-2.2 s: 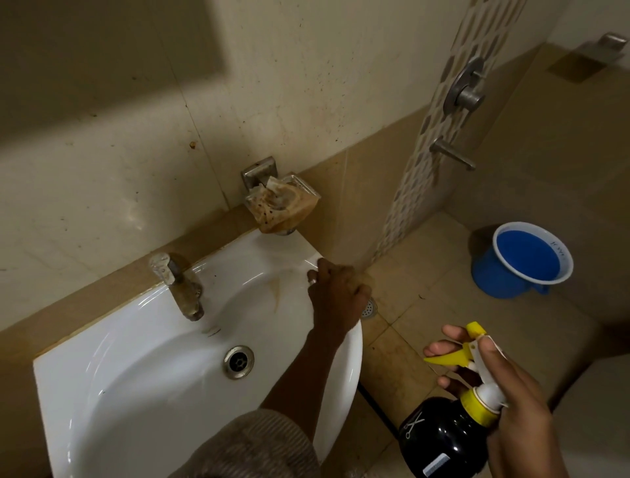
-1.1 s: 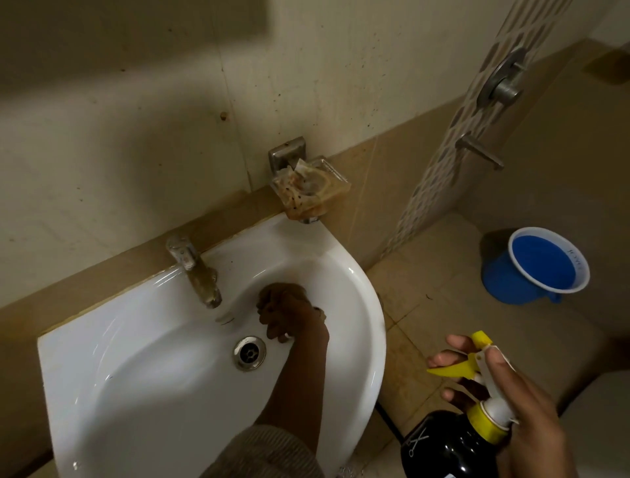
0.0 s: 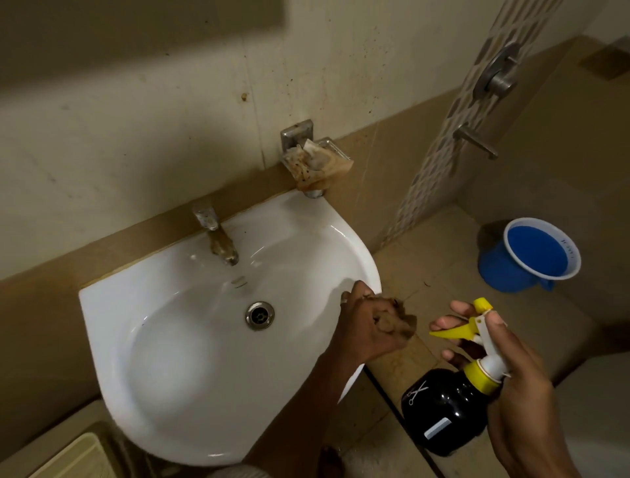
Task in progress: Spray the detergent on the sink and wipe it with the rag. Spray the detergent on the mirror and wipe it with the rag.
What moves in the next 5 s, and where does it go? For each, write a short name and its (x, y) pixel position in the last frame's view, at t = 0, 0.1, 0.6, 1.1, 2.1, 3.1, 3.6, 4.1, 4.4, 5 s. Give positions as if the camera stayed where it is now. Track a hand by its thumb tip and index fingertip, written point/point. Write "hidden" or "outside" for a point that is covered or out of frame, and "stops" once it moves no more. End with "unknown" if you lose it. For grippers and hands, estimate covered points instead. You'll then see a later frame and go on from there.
brown rag: (390, 319) (388, 336) (335, 422) (264, 463) hidden hidden hidden hidden hidden hidden
black spray bottle with yellow trigger: (451, 399) (448, 398) (403, 417) (352, 434) hidden hidden hidden hidden hidden hidden
left hand: (407, 337)/(396, 325) (397, 360)/(390, 349) (341, 435)/(327, 432) outside unknown
right hand: (491, 315)/(458, 303) (487, 313)/(455, 305) (429, 320)/(397, 313) (365, 324)/(335, 325) unknown

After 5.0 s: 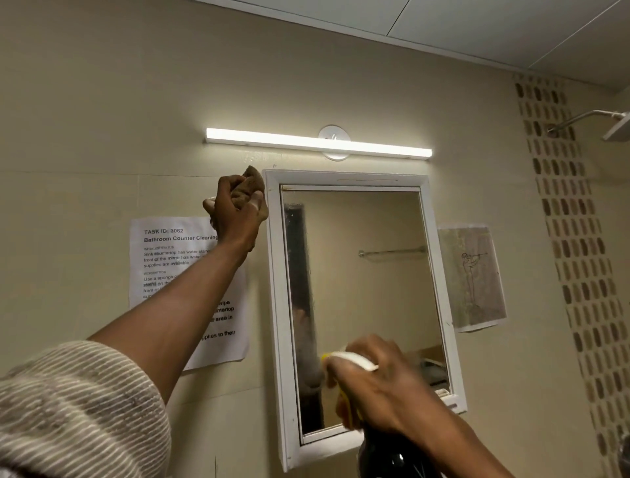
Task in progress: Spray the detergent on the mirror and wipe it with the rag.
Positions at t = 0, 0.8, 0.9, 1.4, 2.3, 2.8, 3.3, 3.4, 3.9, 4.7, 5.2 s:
brown rag: (246, 191) (277, 210) (278, 227) (282, 321) outside (285, 420) (248, 476) (235, 406) (242, 189) (267, 172) (290, 170)
black spray bottle with yellow trigger: (394, 453) (395, 429) (390, 422) (376, 404) (388, 453) (404, 456) (377, 419) (348, 374) (344, 281) (459, 275) (464, 303)
left hand: (257, 195)/(244, 181) (289, 220)/(287, 207) (289, 240)/(286, 225) (296, 334)/(291, 314) outside (304, 432)/(302, 405) (266, 423)/(270, 399) (258, 391)/(251, 365) (263, 193)/(252, 178) (290, 179)/(282, 164) (309, 178)/(292, 158)
right hand: (328, 353)/(333, 366) (349, 317)/(339, 340) (349, 313)/(339, 336) (342, 304)/(330, 331) (349, 340)/(340, 365) (362, 335)/(349, 357) (343, 301)/(329, 326) (334, 271)/(318, 295) (334, 194)/(327, 216) (452, 205)/(443, 226) (450, 214)/(435, 237)

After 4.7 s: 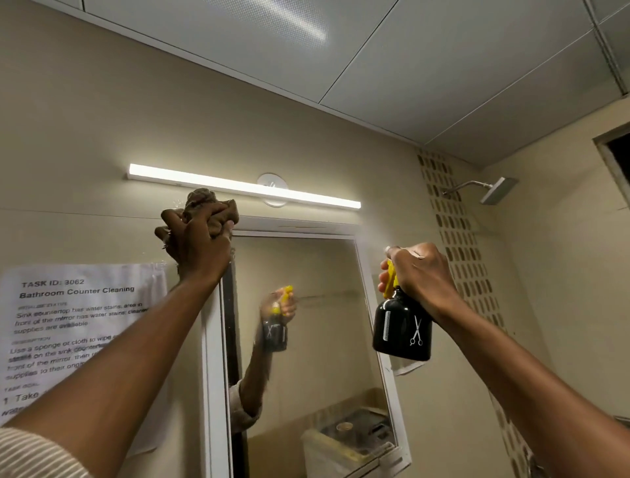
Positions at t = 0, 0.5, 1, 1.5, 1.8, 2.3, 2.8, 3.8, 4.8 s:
brown rag: (205, 215) (230, 214) (319, 228) (362, 232) (376, 266) (233, 207) (311, 216) (358, 242) (366, 263)
black spray bottle with yellow trigger: (402, 320) (409, 349) (427, 358) (499, 359) (496, 359) (489, 370) (476, 384) (479, 376) outside
left hand: (230, 224)/(221, 207) (251, 223)/(233, 202) (332, 244)/(332, 222) (370, 246)/(372, 238) (390, 271)/(392, 271) (250, 220)/(238, 203) (326, 227)/(315, 209) (360, 249)/(360, 233) (372, 273)/(370, 261)
right hand: (391, 254)/(384, 273) (390, 262)/(378, 284) (400, 269)/(387, 290) (452, 271)/(452, 300) (448, 267)/(440, 291) (442, 273)/(430, 296) (434, 290)/(426, 313) (449, 294)/(438, 314) (468, 407)/(472, 430)

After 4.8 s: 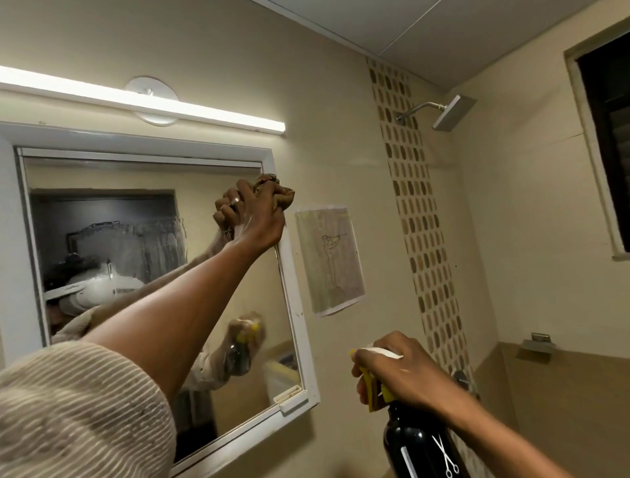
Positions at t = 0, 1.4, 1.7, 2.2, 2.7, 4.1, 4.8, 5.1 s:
brown rag: (270, 195) (308, 402) (285, 428) outside outside (271, 437) (341, 448) (319, 418)
black spray bottle with yellow trigger: (421, 439) outside outside outside outside outside outside outside
left hand: (277, 208)/(276, 193) (334, 415)/(329, 396) (300, 453)/(314, 421) outside outside (281, 424)/(259, 433) (331, 425)/(317, 422) (312, 403)/(294, 411)
right hand: (358, 356)/(361, 379) (451, 375)/(450, 404) (446, 372)/(444, 402) (368, 417)/(362, 449) outside outside outside outside

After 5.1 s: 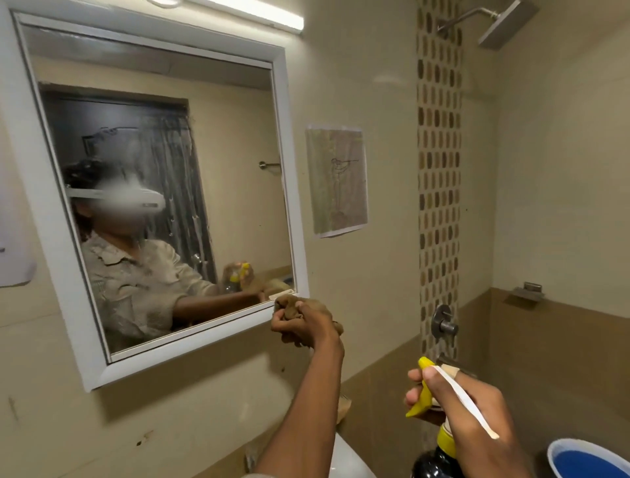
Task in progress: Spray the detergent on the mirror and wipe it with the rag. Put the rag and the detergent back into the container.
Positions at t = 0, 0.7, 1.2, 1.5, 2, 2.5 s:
brown rag: (307, 315) (348, 311) (157, 344) outside outside outside
black spray bottle with yellow trigger: (440, 461) (435, 384) (264, 373) outside outside outside
left hand: (302, 303)/(286, 307) (343, 294)/(342, 291) (163, 318)/(158, 298) outside outside outside
right hand: (422, 371)/(407, 372) (413, 323)/(404, 333) (254, 276)/(249, 292) (10, 374)/(43, 393) outside outside

